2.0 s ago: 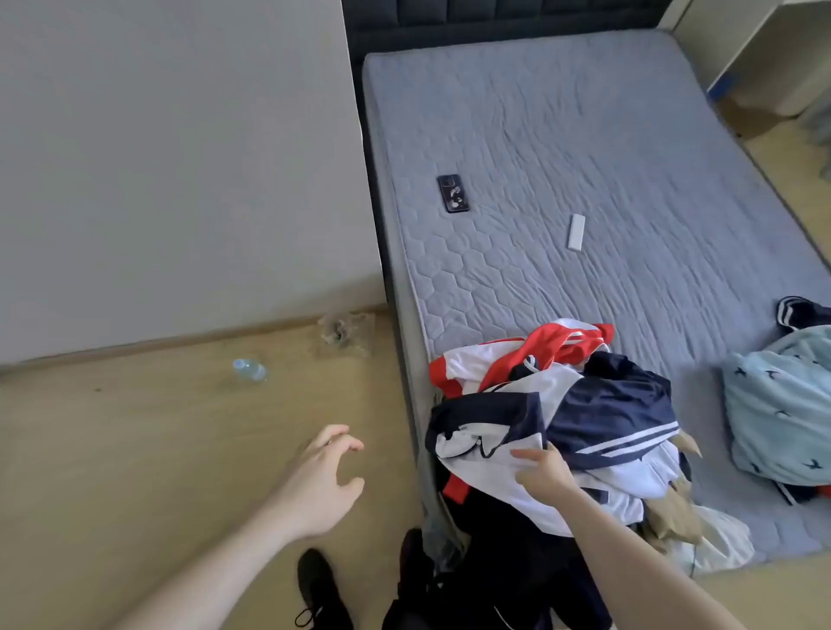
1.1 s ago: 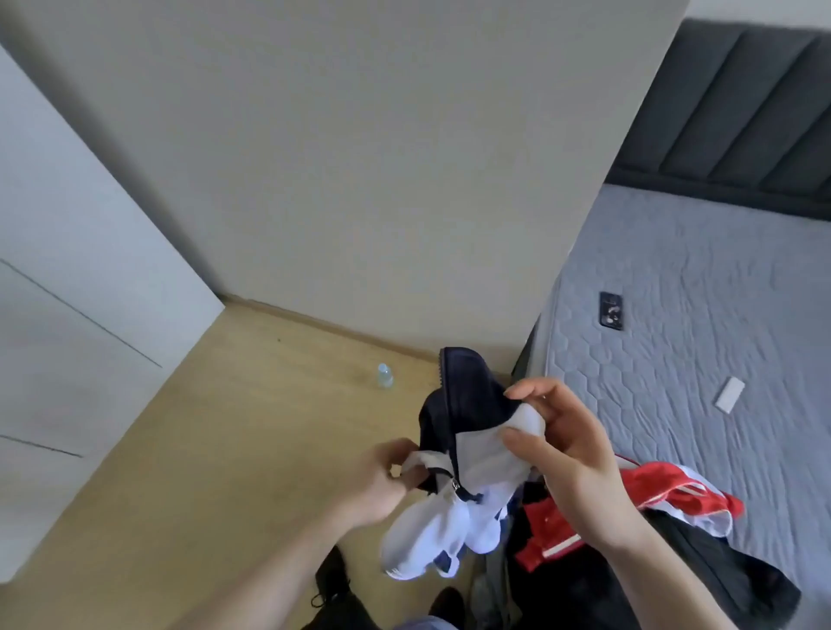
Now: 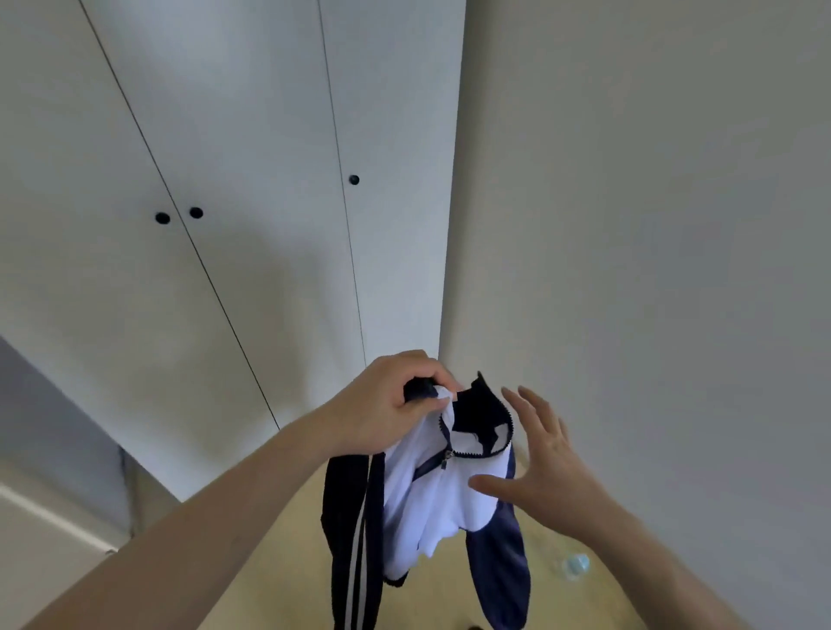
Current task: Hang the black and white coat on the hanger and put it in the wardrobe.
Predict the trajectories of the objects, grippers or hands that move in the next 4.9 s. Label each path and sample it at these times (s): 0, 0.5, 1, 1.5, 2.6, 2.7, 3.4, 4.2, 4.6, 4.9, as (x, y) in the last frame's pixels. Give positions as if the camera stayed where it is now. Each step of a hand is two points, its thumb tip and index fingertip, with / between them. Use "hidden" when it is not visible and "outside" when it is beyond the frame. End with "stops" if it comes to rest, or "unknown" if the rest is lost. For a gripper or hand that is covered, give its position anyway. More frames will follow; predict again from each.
navy and white zip jacket: (428, 494) (348, 360) (322, 294) (268, 288) (302, 310) (295, 315) (187, 319) (94, 308) (45, 301) (65, 310)
white wardrobe door: (104, 260) (104, 260) (104, 260) outside outside outside outside stops
white wardrobe door: (260, 195) (260, 195) (260, 195) (260, 195) (260, 195) (260, 195) (260, 195) (260, 195) (158, 91) (165, 97)
left hand: (443, 399)/(456, 400) (341, 286)/(341, 272) (195, 247)/(183, 226) (185, 248)/(174, 226) (114, 318)/(94, 302) (66, 327)/(50, 327) (135, 302)/(109, 281) (65, 241)/(72, 243) (27, 233)/(35, 233) (57, 246)/(64, 243)
right hand: (473, 487)/(499, 385) (371, 313)/(398, 319) (307, 243)/(320, 253) (287, 231)/(292, 246) (284, 258)/(296, 270) (277, 262)/(288, 272) (174, 248)/(192, 261) (166, 226)/(168, 203) (178, 231)/(189, 208) (190, 239)/(198, 224)

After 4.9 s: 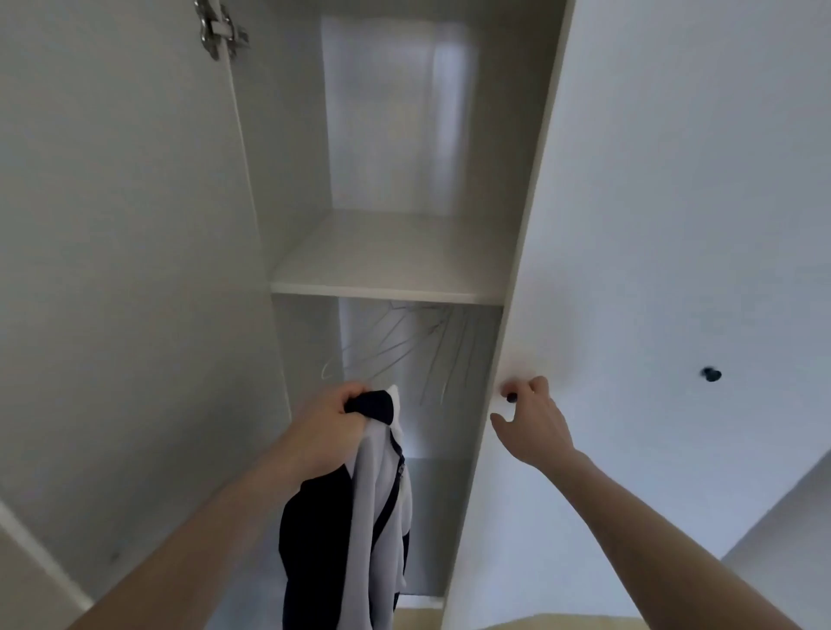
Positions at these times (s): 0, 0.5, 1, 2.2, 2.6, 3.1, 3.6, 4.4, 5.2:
navy and white zip jacket: (351, 513) (447, 564) (500, 600) (419, 594) (459, 588) (449, 579) (425, 540) (463, 462) (420, 514)
white wardrobe door: (636, 312) (780, 375) outside (753, 460) stops
white wire hanger: hidden hidden (589, 369) (589, 369) (589, 369) (589, 369) (589, 369) (580, 361) (578, 406)
left hand: (377, 415)/(383, 410) (457, 463)/(456, 470) (499, 483)/(505, 491) (335, 509)/(371, 496) (364, 555)/(370, 567) (385, 482)/(406, 469) (403, 451)/(427, 433) (405, 428)/(430, 409) (379, 454)/(407, 436)
right hand: (493, 414)/(504, 393) (693, 547)/(722, 561) outside (522, 521)/(499, 505) (533, 497)/(517, 490) (556, 506)/(543, 496) (551, 483)/(550, 464) (579, 376)/(582, 376) (583, 441)/(574, 442)

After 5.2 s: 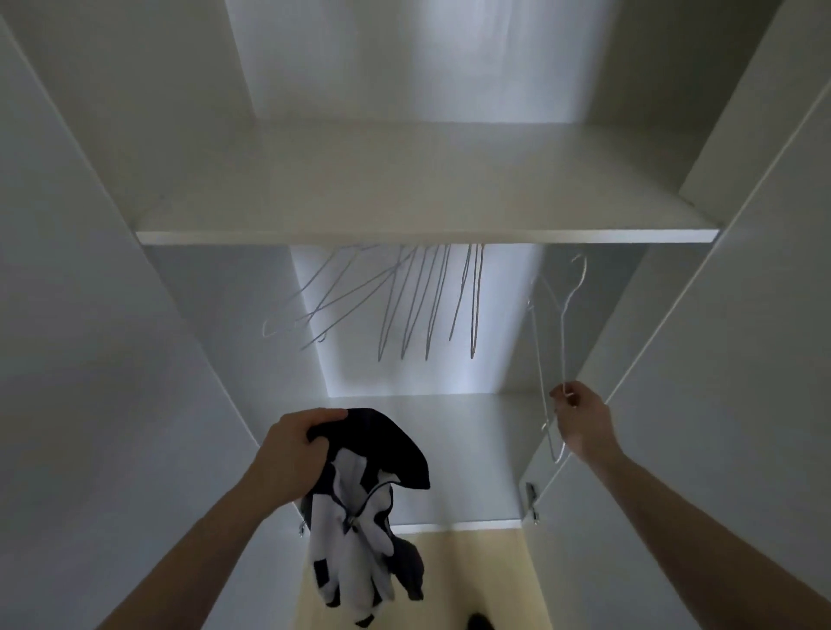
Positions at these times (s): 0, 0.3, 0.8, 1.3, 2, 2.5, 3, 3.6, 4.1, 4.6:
navy and white zip jacket: (364, 507) (332, 568) (301, 622) (269, 620) (292, 614) (292, 604) (298, 563) (291, 629) (305, 566) (313, 564)
white wire hanger: (554, 364) (557, 494) (384, 601) outside (341, 562) (375, 548) (387, 550) (392, 593) (415, 477) (350, 440)
left hand: (310, 440)/(346, 414) (294, 468)/(330, 444) (252, 510)/(292, 474) (227, 512)/(270, 471) (292, 465)/(309, 399) (279, 484)/(326, 437) (300, 435)/(323, 425) (363, 449)/(339, 464) (324, 389)/(321, 408) (256, 391)/(286, 380)
right hand: (560, 396)/(550, 398) (576, 509)/(566, 522) (544, 583)/(568, 625) (497, 562)/(553, 601) (460, 524)/(516, 580) (493, 530)/(540, 600) (498, 539)/(542, 611) (496, 538)/(523, 624) (414, 565)/(416, 556) (562, 507)/(550, 509)

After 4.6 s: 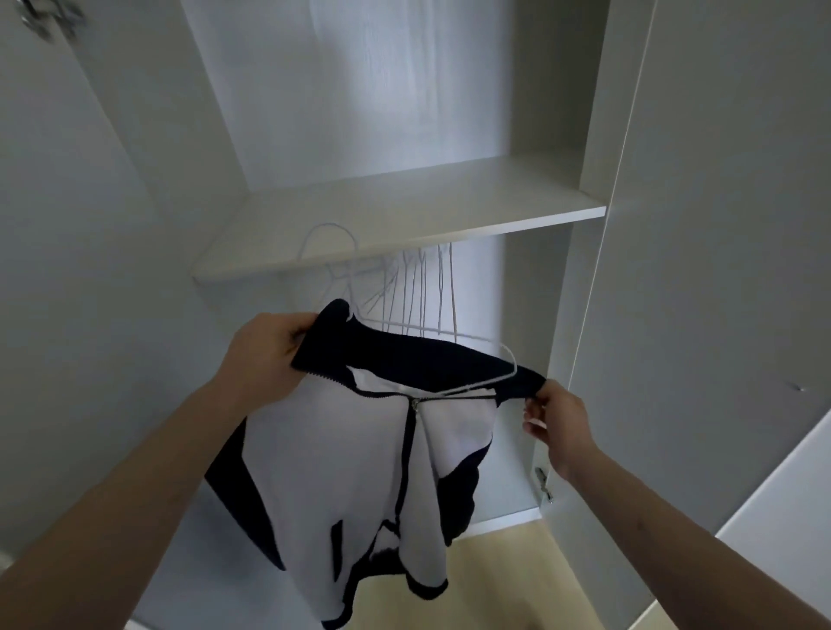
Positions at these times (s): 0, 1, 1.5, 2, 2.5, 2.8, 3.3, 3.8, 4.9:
navy and white zip jacket: (370, 455) (386, 469) (392, 445) (404, 451) (439, 468) (460, 457) (459, 425) (466, 450) (463, 462)
white wire hanger: (383, 344) (393, 362) (396, 348) (410, 340) (437, 349) (470, 333) (461, 322) (468, 330) (443, 362)
left hand: (315, 341)/(333, 332) (348, 379)/(348, 376) (361, 358)/(353, 382) (372, 344)/(370, 362) (417, 350)/(415, 347) (387, 399)/(389, 399) (447, 428)/(438, 423) (438, 427)/(444, 434) (412, 397)/(414, 412)
right hand: (532, 396)/(524, 397) (471, 340)/(457, 353) (425, 403)/(421, 402) (471, 356)/(462, 362) (456, 366)/(463, 386) (485, 348)/(482, 366) (472, 337)/(462, 346) (494, 354)/(492, 347) (477, 385)/(469, 384)

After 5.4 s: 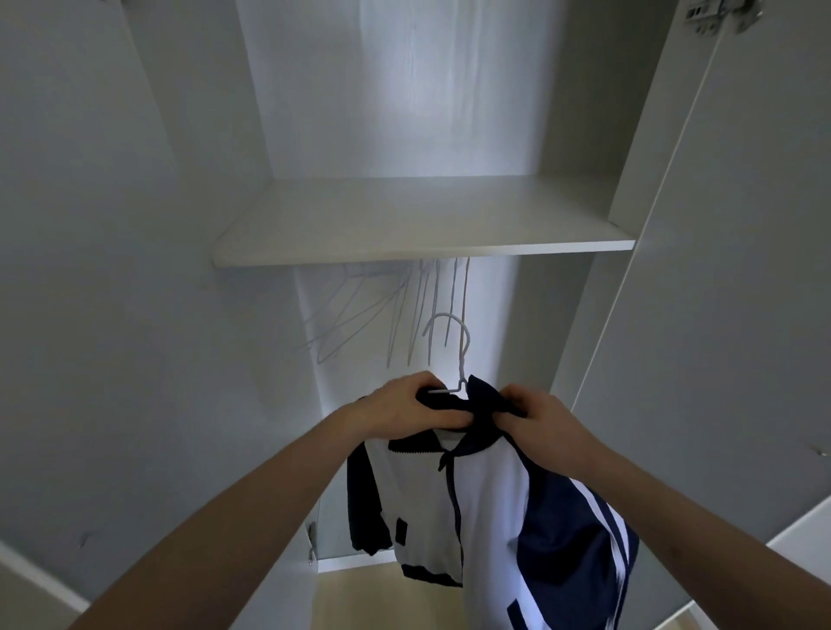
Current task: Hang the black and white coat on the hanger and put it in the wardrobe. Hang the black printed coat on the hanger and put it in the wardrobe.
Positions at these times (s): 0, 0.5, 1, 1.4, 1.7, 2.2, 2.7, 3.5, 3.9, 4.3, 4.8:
navy and white zip jacket: (487, 507) (493, 500) (532, 482) (553, 454) (543, 410) (529, 368) (527, 364) (519, 356) stops
white wire hanger: (461, 387) (487, 368) (572, 346) (569, 307) (570, 276) hidden hidden hidden hidden hidden hidden
rose gold metal hanger: (465, 301) (465, 301) (465, 301) (465, 301) (465, 301) (465, 301) (465, 301) (465, 301) (478, 301) (480, 297) (499, 295)
left hand: (473, 416)/(450, 398) (492, 396)/(471, 393) (509, 343)/(507, 318) (458, 245)/(454, 226) (441, 226)/(426, 217) (438, 232)/(420, 220) stops
right hand: (497, 414)/(491, 415) (548, 419)/(573, 440) (602, 410)/(619, 433) (579, 372)/(589, 382) (571, 334)/(566, 342) (558, 298)/(554, 307) (555, 285)/(555, 295) (548, 321)/(554, 304) (469, 318)/(470, 324) (466, 315)/(467, 325) (487, 313)/(483, 319)

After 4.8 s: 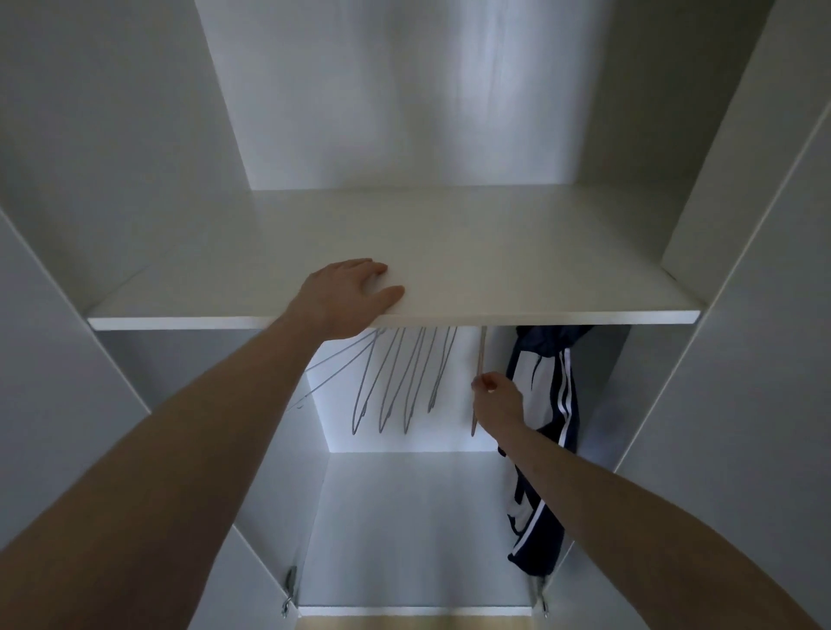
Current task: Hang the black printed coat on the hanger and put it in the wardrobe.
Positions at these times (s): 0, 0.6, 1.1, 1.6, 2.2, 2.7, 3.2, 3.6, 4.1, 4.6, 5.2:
rose gold metal hanger: (479, 379) (422, 546) outside hidden hidden hidden hidden hidden hidden hidden hidden
left hand: (397, 286)/(381, 265) (370, 290)/(374, 285) outside unknown
right hand: (478, 381)/(473, 389) (508, 557)/(492, 570) outside unknown

